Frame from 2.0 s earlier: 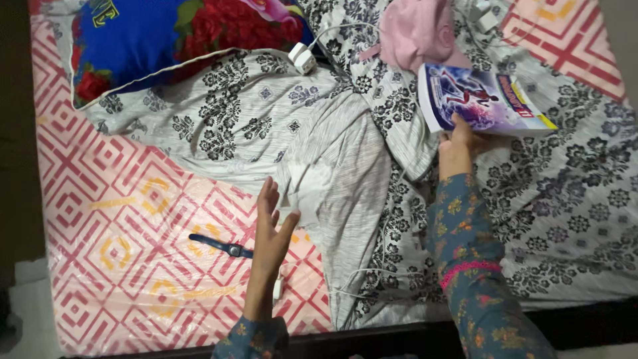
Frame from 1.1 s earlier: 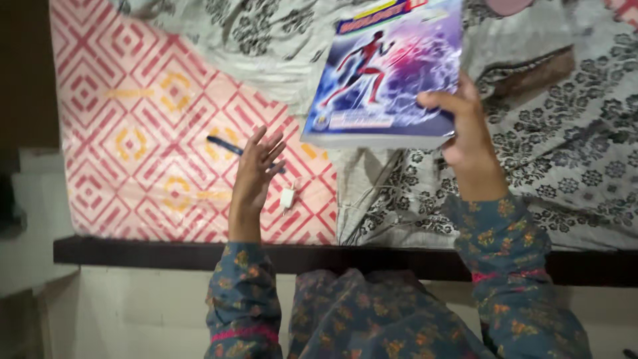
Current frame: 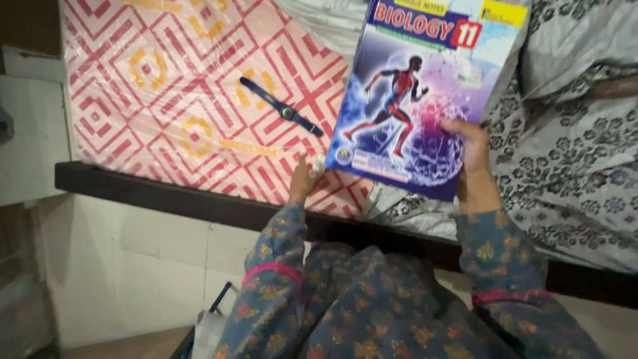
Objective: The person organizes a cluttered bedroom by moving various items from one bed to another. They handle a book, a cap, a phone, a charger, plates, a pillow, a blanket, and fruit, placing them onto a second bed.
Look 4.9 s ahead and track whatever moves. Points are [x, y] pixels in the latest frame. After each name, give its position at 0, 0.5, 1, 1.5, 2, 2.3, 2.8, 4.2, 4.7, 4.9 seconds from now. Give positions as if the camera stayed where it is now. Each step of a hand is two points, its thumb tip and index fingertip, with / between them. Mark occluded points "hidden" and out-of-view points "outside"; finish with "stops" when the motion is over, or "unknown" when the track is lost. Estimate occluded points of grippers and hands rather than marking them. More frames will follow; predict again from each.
Biology 11 textbook: [424, 95] [422, 125] [443, 110] [494, 150] [558, 179] [544, 170] outside outside outside outside
slim white charger with cable: [318, 165] [328, 162] [343, 144] [409, 68] [576, 32] [448, 80] outside outside outside outside
left hand: [324, 169]/[307, 149] [338, 164]/[320, 160] [358, 109]/[353, 109] [368, 34]/[420, 37] outside [384, 10]/[463, 13] [611, 319]/outside outside outside outside
right hand: [447, 123]/[434, 114] [446, 159]/[442, 135] [468, 145]/[456, 122] [520, 212]/[516, 180] [555, 258]/[552, 226] [550, 241]/[544, 216] outside outside outside outside

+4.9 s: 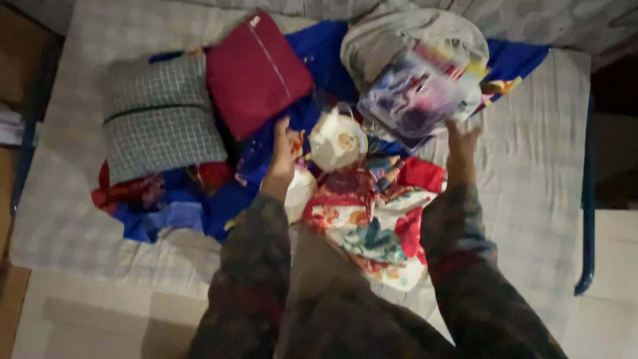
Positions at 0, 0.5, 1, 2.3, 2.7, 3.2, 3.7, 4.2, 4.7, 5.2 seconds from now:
Biology 11 textbook: [421, 95] [463, 145] [463, 145] [463, 145] hidden hidden hidden hidden hidden hidden
slim white charger with cable: [328, 128] [409, 123] [409, 123] hidden hidden hidden hidden hidden hidden hidden
left hand: [282, 128]/[296, 121] [327, 105]/[325, 99] [325, 99]/[317, 89] outside outside outside outside outside outside outside
right hand: [444, 127]/[459, 117] [468, 155]/[502, 146] [475, 148]/[498, 139] [43, 332]/[58, 261] outside outside outside outside outside outside

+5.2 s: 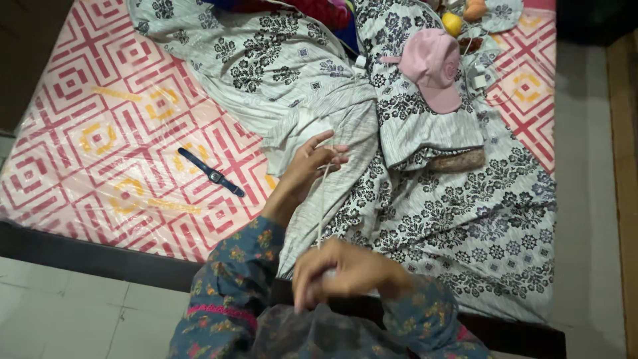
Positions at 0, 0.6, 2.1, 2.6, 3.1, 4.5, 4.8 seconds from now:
square white charger with cable: [360, 64] [355, 100] [328, 216] [326, 215] [311, 167] outside outside
dark blue wristwatch: [215, 177] [215, 177] [210, 172] [228, 199] [206, 147] [469, 352] outside
left hand: [329, 149]/[333, 135] [296, 183]/[308, 194] [226, 171]/[216, 171] [240, 192]/[233, 189] [221, 150]/[216, 143] [467, 354]/[479, 354] outside
right hand: [311, 301]/[302, 305] [346, 199]/[370, 161] [331, 240]/[338, 213] [326, 231]/[326, 208] [296, 182]/[304, 148] outside outside

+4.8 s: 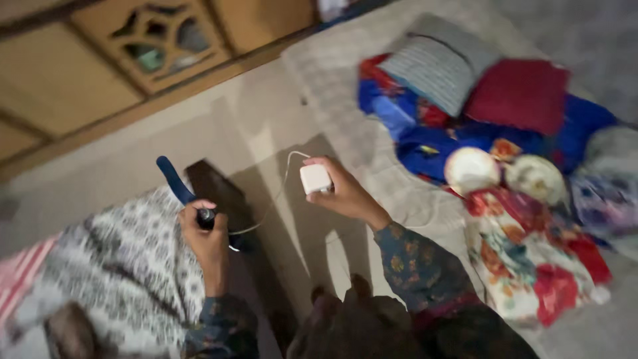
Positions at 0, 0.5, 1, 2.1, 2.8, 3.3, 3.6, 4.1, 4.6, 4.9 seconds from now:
square white charger with cable: [315, 178] [464, 202] [582, 246] hidden hidden hidden hidden hidden hidden hidden
dark blue wristwatch: [204, 215] [380, 166] [530, 207] hidden hidden hidden hidden hidden hidden hidden
left hand: [219, 212]/[211, 205] [390, 173]/[390, 162] [535, 236]/[537, 197] [330, 183]/[290, 156] [151, 246]/[95, 253] [106, 181]/[49, 198] [97, 156]/[52, 177] [25, 95]/outside outside outside
right hand: [308, 195]/[306, 160] [446, 212]/[469, 187] [561, 249]/[620, 235] [392, 146]/[415, 105] [196, 174]/[189, 130] [147, 113]/[124, 77] [122, 77]/[103, 49] [52, 33]/[36, 9] outside outside

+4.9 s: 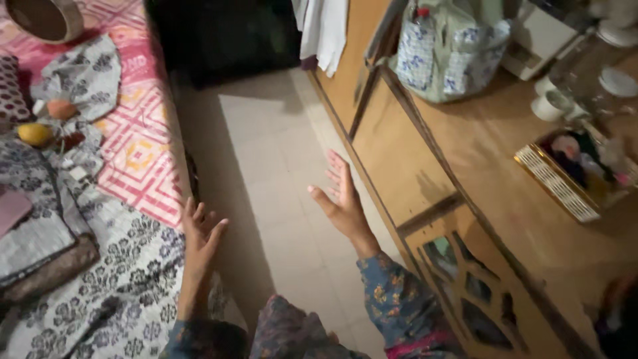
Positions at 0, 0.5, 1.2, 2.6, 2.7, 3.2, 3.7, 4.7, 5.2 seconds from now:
pink baseball cap: [12, 209] [12, 209] [12, 209] [12, 209] outside outside [22, 233] [50, 193] [34, 202]
left hand: [222, 225]/[189, 201] [150, 151]/[118, 138] [44, 135]/outside outside outside outside outside outside outside
right hand: [310, 191]/[332, 153] [227, 106]/[245, 76] [94, 55]/[84, 34] outside outside outside outside outside outside

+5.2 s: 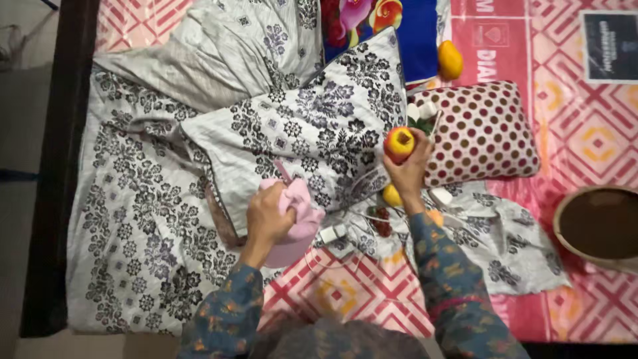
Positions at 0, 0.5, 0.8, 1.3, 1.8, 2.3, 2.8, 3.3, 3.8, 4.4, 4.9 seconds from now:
pink baseball cap: [290, 219] [222, 246] [193, 299] outside outside outside outside outside outside outside outside
red-yellow pomegranate: [400, 144] [306, 220] [264, 274] outside outside outside outside outside outside outside outside
left hand: [293, 205]/[285, 193] [211, 240]/[195, 222] [168, 304]/[145, 294] outside outside outside outside outside outside outside outside
right hand: [386, 155]/[413, 129] [289, 233]/[319, 198] [250, 289]/[278, 238] outside/[144, 354] outside outside outside outside outside outside outside

